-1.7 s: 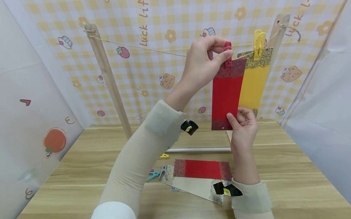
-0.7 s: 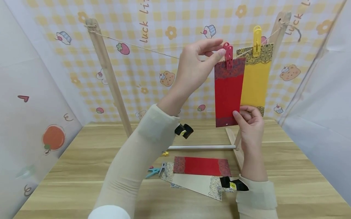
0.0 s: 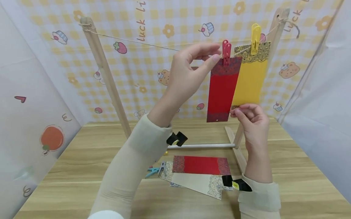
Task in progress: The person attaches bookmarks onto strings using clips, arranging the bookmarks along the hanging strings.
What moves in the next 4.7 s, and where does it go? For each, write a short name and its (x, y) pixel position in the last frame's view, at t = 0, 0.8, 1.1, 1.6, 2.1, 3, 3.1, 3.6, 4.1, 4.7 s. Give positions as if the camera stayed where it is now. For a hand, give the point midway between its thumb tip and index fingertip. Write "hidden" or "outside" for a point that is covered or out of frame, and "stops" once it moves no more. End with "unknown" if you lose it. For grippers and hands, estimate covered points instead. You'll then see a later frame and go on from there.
left hand: (218, 51) (186, 97) (174, 109) (152, 121) (134, 131) (132, 151) (132, 153) (138, 162) (139, 166) (139, 167)
right hand: (237, 109) (227, 111) (216, 117) (200, 129) (197, 145) (207, 161) (207, 162) (208, 168) stops

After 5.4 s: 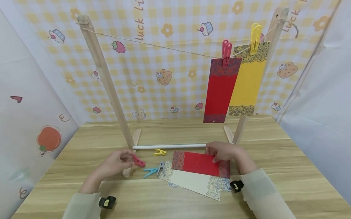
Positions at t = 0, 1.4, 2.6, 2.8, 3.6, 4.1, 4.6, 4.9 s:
red bookmark: (201, 164) (192, 159) (183, 144) (182, 140) (184, 121) (187, 113) (191, 106) (192, 103)
red clip: (139, 161) (145, 143) (146, 134) (146, 134) (150, 122) (154, 109) (156, 92) (157, 79)
left hand: (133, 162) (139, 144) (138, 133) (138, 132) (145, 119) (150, 106) (152, 90) (154, 77)
right hand: (208, 160) (202, 156) (196, 146) (195, 144) (199, 131) (201, 126) (203, 121) (202, 119)

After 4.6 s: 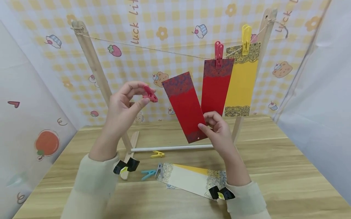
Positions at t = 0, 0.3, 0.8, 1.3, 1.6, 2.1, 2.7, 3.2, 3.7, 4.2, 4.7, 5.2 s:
red bookmark: (186, 107) (187, 104) (188, 99) (188, 98) (189, 97) (190, 97) (190, 96) (189, 97) (189, 98) (190, 98) (192, 98) (188, 95)
red clip: (150, 94) (150, 81) (154, 62) (161, 52) (167, 47) (177, 46) (184, 53) (183, 56) (185, 59) (186, 59) stops
left hand: (147, 92) (148, 79) (151, 57) (159, 47) (165, 40) (177, 38) (183, 46) (182, 48) (184, 51) (186, 49) (185, 49) (182, 47)
right hand: (199, 122) (198, 119) (196, 116) (196, 115) (196, 114) (197, 114) (197, 113) (196, 114) (195, 114) (196, 114) (198, 114) (200, 114)

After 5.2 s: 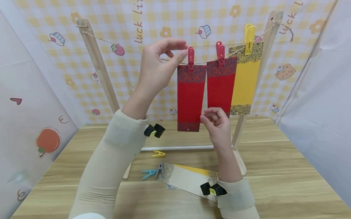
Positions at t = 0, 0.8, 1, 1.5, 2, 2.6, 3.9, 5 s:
left hand: (185, 46) (180, 52) (175, 59) (162, 92) (153, 134) (156, 164) (158, 174) (160, 175)
right hand: (201, 114) (207, 113) (208, 113) (206, 116) (199, 139) (199, 179) (202, 183) (203, 182)

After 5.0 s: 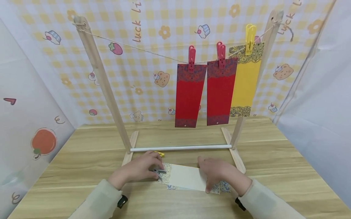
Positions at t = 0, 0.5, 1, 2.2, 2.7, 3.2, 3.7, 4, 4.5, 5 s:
cream bookmark: (187, 177) (186, 173) (189, 171) (180, 161) (174, 155) (171, 145) (166, 137) (166, 131) (167, 123) (165, 116)
gray clip: (160, 173) (160, 168) (161, 161) (162, 148) (152, 140) (146, 136) (137, 129) (128, 122) (121, 106) (121, 90)
left hand: (159, 176) (159, 172) (160, 166) (164, 148) (153, 139) (145, 135) (134, 127) (126, 119) (120, 102) (120, 85)
right hand: (202, 182) (202, 181) (203, 176) (190, 165) (187, 162) (183, 152) (181, 148) (181, 145) (181, 140) (177, 135)

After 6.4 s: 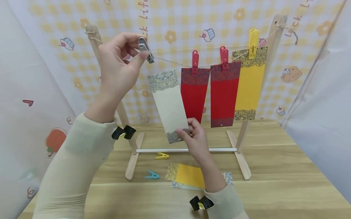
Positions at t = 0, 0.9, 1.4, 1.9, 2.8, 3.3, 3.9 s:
cream bookmark: (170, 107) (170, 107) (169, 103) (168, 100) (171, 102) (173, 103) (170, 100)
gray clip: (145, 50) (157, 52) (160, 58) (160, 60) (166, 62) (170, 64) (170, 64)
left hand: (144, 45) (156, 48) (159, 54) (159, 56) (165, 54) (162, 51) (145, 67)
right hand: (177, 128) (173, 127) (172, 123) (171, 121) (174, 122) (179, 124) (190, 132)

